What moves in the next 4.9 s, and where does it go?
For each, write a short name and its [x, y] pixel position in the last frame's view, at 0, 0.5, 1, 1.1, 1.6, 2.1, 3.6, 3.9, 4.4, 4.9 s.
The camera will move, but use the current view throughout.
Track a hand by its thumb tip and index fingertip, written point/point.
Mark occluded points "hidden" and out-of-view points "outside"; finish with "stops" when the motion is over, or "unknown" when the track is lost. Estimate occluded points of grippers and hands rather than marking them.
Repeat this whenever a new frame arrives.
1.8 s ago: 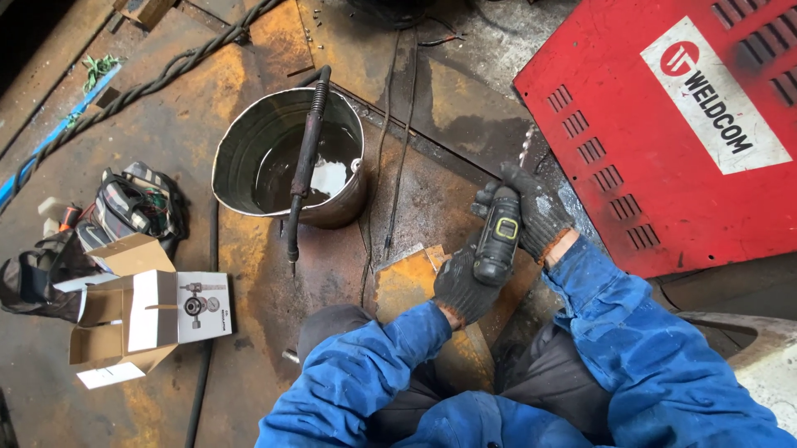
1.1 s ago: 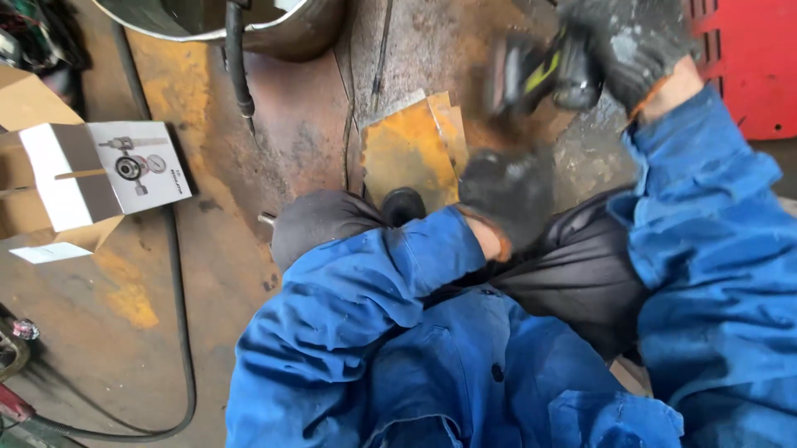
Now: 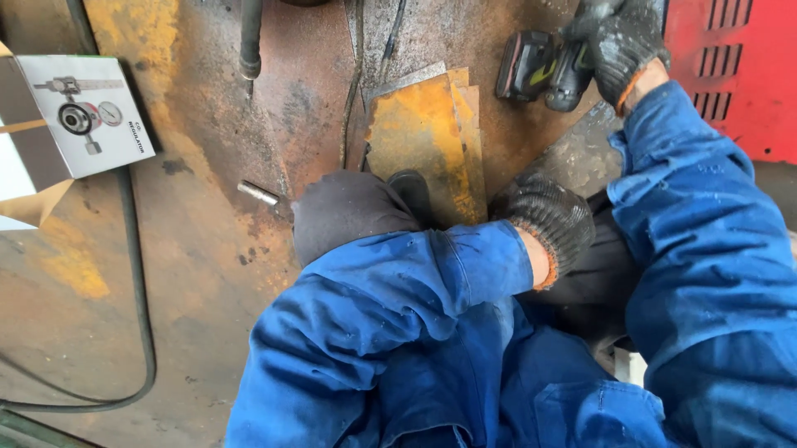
black cordless drill: [567, 65] [553, 86] [542, 98] [545, 99] [539, 107] [543, 113] [547, 111] [542, 113] [534, 113] [533, 101]
left hand: [569, 235]/[558, 222] [567, 246]/[556, 232] [557, 236]/[546, 228] [548, 245]/[537, 237] [542, 263]/[539, 248] [540, 270]/[533, 259] [555, 288]/[556, 247] [554, 289]/[554, 250] [550, 289]/[542, 257] [552, 284]/[535, 266]
right hand: [571, 36]/[575, 25] [556, 54]/[567, 40] [551, 51]/[569, 17] [546, 63]/[559, 33] [532, 85]/[550, 67] [536, 90]/[547, 69] [525, 87]/[535, 84] [523, 86]/[532, 83] [528, 78]/[537, 75] [526, 70]/[536, 72]

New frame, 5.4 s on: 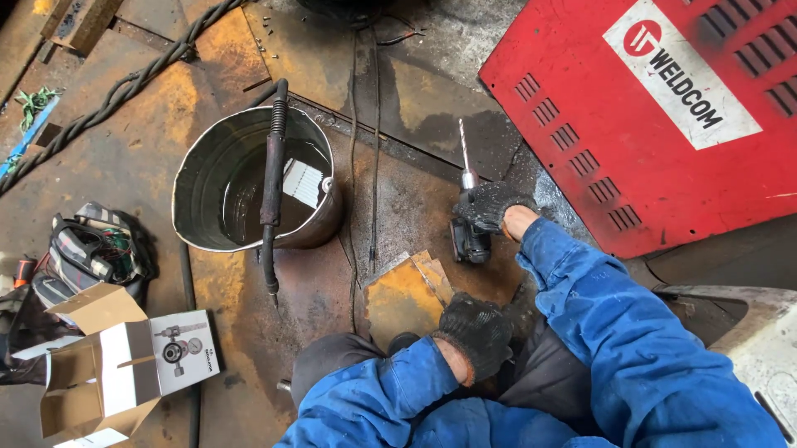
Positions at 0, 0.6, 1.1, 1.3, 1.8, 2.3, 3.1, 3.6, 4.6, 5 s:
black cordless drill: [471, 229] [471, 228] [470, 228] [470, 227] [470, 228] [470, 228] [493, 215] stops
left hand: [507, 353]/[493, 340] [506, 351]/[493, 336] [504, 350]/[492, 336] [504, 352]/[491, 337] [503, 351]/[495, 334] [501, 350]/[494, 332] [514, 386]/[513, 374] [368, 383]/[363, 356] outside [100, 232]/[109, 223]
right hand: [460, 213]/[468, 214] [457, 211]/[469, 211] [455, 212]/[469, 210] [455, 212]/[471, 211] [455, 213]/[470, 210] [455, 212]/[468, 209] [385, 153]/[396, 152] [497, 249]/[492, 251] [299, 155]/[314, 169] [280, 83]/[282, 93]

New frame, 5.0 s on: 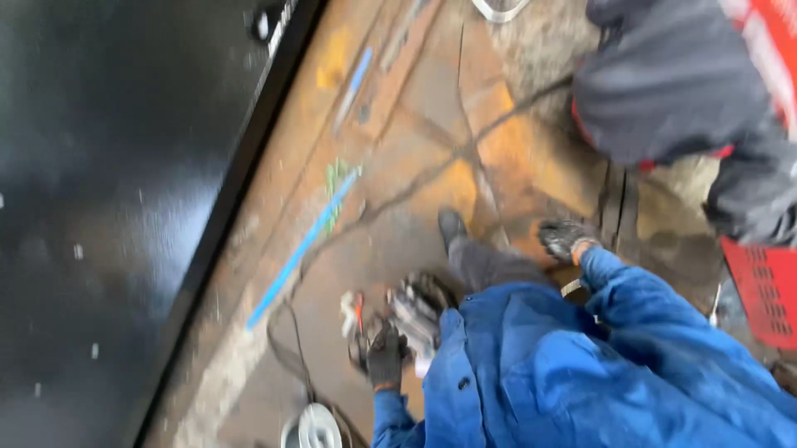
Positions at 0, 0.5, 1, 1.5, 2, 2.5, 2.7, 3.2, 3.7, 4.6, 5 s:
left hand: [393, 341]/[391, 329] [334, 226]/[334, 239] outside outside outside outside outside outside outside stops
right hand: [536, 234]/[532, 238] [533, 157]/[529, 154] [495, 145]/[492, 149] [482, 110]/[480, 106] [440, 179]/[449, 174] [429, 169]/[426, 168] [429, 170]/[430, 168] [423, 173]/[421, 173] [436, 161]/[432, 158] [424, 138]/[427, 144] [436, 150]/[436, 157]

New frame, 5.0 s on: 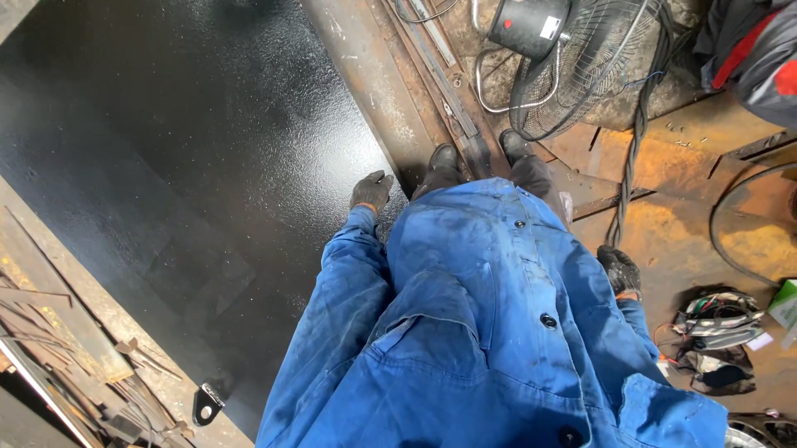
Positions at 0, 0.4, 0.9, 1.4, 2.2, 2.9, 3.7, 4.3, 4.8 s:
left hand: [390, 176]/[382, 172] [373, 179]/[364, 174] [376, 200]/[371, 212] [374, 147]/[371, 143] [527, 112]/[519, 98] [707, 106]/[667, 101] outside outside outside
right hand: [649, 248]/[654, 242] [616, 281]/[618, 276] [591, 121]/[584, 125] [663, 172]/[643, 180] [571, 294]/[576, 290] [664, 318]/[661, 314] outside outside outside

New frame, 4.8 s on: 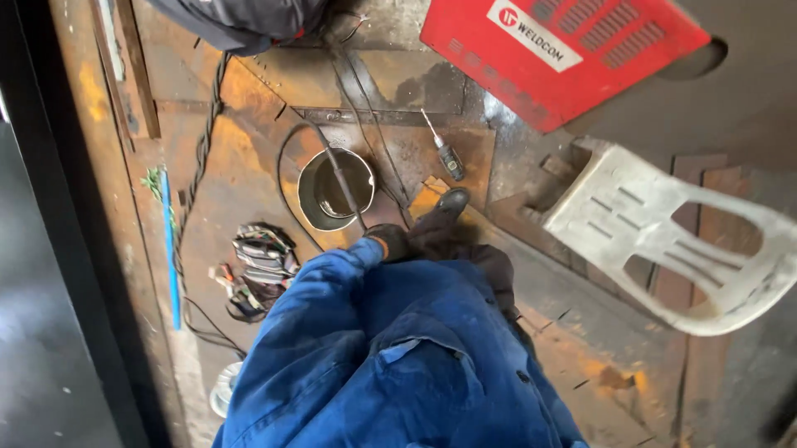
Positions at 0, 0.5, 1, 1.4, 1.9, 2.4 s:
left hand: [416, 253]/[404, 249] [401, 295]/[401, 293] [432, 186]/[423, 181] [433, 94]/[436, 93] [436, 76]/[437, 66] [436, 54]/[436, 48]
right hand: [543, 318]/[526, 309] [575, 281]/[556, 271] [534, 186]/[524, 170] [475, 145]/[471, 143] [497, 136]/[494, 131] [488, 144]/[488, 142]

